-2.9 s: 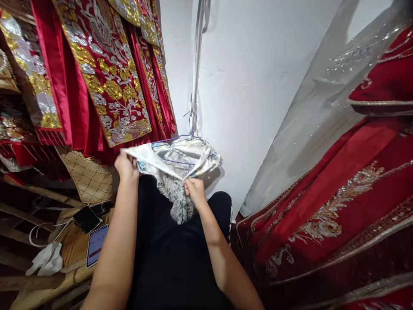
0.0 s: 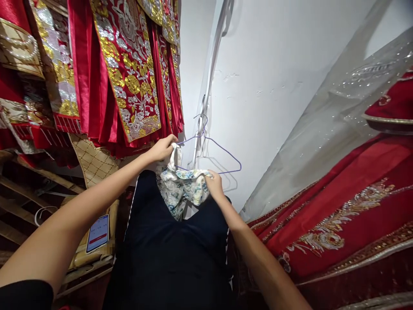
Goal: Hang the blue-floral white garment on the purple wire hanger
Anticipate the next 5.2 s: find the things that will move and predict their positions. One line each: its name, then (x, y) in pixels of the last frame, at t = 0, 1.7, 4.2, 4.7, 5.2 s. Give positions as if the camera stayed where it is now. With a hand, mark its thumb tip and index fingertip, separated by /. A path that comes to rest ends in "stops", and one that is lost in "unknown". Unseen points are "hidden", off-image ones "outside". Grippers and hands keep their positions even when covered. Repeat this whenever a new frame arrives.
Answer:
blue-floral white garment: (183, 188) (192, 180) (185, 175) (183, 179) (187, 178)
purple wire hanger: (204, 156) (199, 143) (191, 150) stops
left hand: (173, 145)/(178, 144) (181, 142)/(176, 145) (178, 188)/(179, 185) (172, 187)/(162, 181) (179, 201)/(181, 200)
right hand: (206, 175)/(207, 179) (230, 157)/(220, 156) unknown

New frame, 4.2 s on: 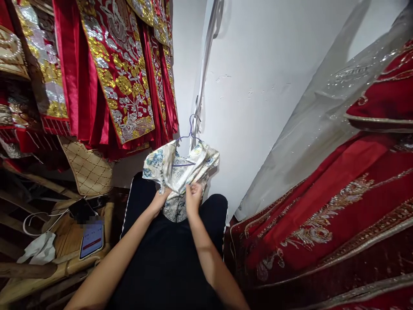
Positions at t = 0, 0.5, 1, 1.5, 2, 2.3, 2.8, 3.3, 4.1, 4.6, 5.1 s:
blue-floral white garment: (181, 177) (178, 182) (183, 180) (179, 177) (184, 182) (184, 184) (179, 181) (198, 196) (192, 204) (183, 193) (181, 191)
left hand: (174, 190)/(175, 188) (167, 190)/(158, 184) (175, 203)/(178, 202) (177, 204)/(177, 205) (179, 173)/(182, 165) (184, 144)/(185, 145) (143, 177)/(143, 178) (206, 184)/(207, 189) (184, 204)/(180, 206) unknown

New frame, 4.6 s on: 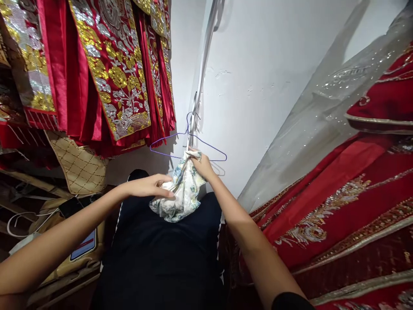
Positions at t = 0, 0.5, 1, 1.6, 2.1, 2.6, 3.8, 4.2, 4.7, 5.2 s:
blue-floral white garment: (179, 191) (177, 189) (174, 186) (185, 179) (190, 172) (188, 172) (182, 173) (176, 175) (176, 176) (178, 174)
purple wire hanger: (188, 147) (188, 147) (188, 147) (193, 144) (191, 133) (191, 137) (192, 136) (194, 147) stops
right hand: (191, 159)/(188, 153) (205, 172)/(202, 173) (199, 169)/(201, 174) (213, 162)/(215, 154) unknown

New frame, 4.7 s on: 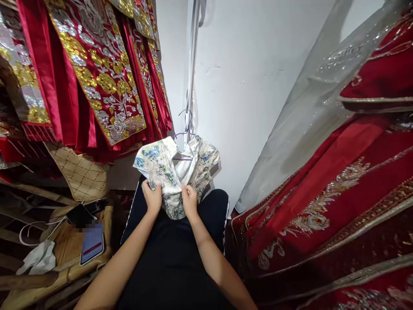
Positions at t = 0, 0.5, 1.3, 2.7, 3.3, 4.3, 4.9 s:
blue-floral white garment: (176, 175) (177, 172) (180, 174) (182, 176) (179, 176) (184, 196) (182, 188)
left hand: (161, 184)/(154, 178) (183, 196)/(182, 195) (182, 197)/(181, 198) (183, 146)/(183, 149) (140, 156)/(142, 156) (190, 173)/(191, 163) (166, 190)/(163, 186)
right hand: (184, 187)/(187, 197) (181, 189)/(183, 198) (192, 141)/(190, 142) (186, 155)/(184, 162) (179, 177)/(180, 185) (199, 161)/(186, 172) (202, 160)/(196, 155)

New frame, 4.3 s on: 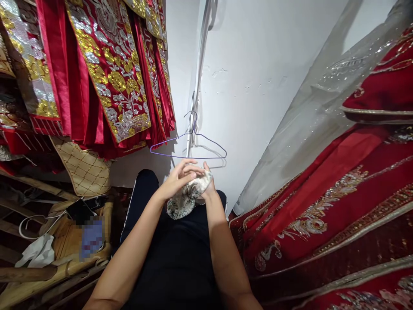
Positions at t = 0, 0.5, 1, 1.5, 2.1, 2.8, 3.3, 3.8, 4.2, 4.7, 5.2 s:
blue-floral white garment: (187, 195) (184, 187) (181, 186) (179, 179) (183, 176) (184, 175) (192, 174) (183, 174) (195, 165) (162, 189) (176, 174)
purple wire hanger: (190, 146) (190, 146) (190, 146) (190, 146) (198, 143) (192, 141) (196, 138) (191, 138) (210, 124) (166, 168) (174, 133)
left hand: (195, 173)/(195, 163) (168, 188)/(165, 184) (153, 160)/(156, 158) (157, 148)/(160, 148) (161, 145)/(165, 146) (172, 134)/(171, 139) (178, 135)/(178, 140) (165, 138)/(160, 144) (181, 121)/(181, 123) (152, 163)/(161, 164) (155, 140)/(163, 130)
right hand: (202, 161)/(189, 171) (205, 160)/(199, 155) (212, 170)/(209, 169) (204, 172)/(202, 173) (229, 163)/(236, 146) unknown

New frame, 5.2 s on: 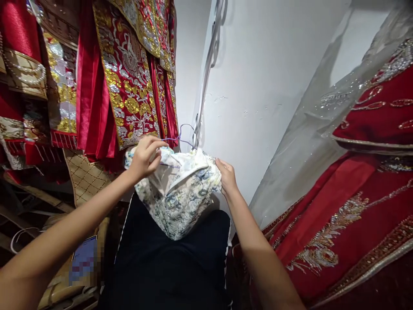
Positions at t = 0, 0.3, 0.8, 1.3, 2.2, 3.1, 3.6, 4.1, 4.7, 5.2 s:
blue-floral white garment: (177, 191) (185, 185) (188, 195) (186, 193) (189, 191) (191, 191) (197, 194) (168, 213) (190, 217) (176, 205)
purple wire hanger: (177, 150) (189, 150) (188, 163) (188, 163) (188, 163) (188, 163) (200, 165) (191, 163) stops
left hand: (160, 157)/(168, 148) (180, 192)/(183, 185) (187, 193)/(182, 197) (185, 202)/(180, 207) (199, 156)/(194, 160) (185, 204)/(179, 200) (174, 160)/(175, 161) (160, 190)/(156, 194) (190, 194)/(197, 195) (156, 198)/(147, 198)
right hand: (215, 159)/(211, 162) (227, 158)/(223, 161) (230, 169)/(225, 171) (227, 174)/(227, 173) (180, 206)/(189, 210) (214, 151)/(213, 152) unknown

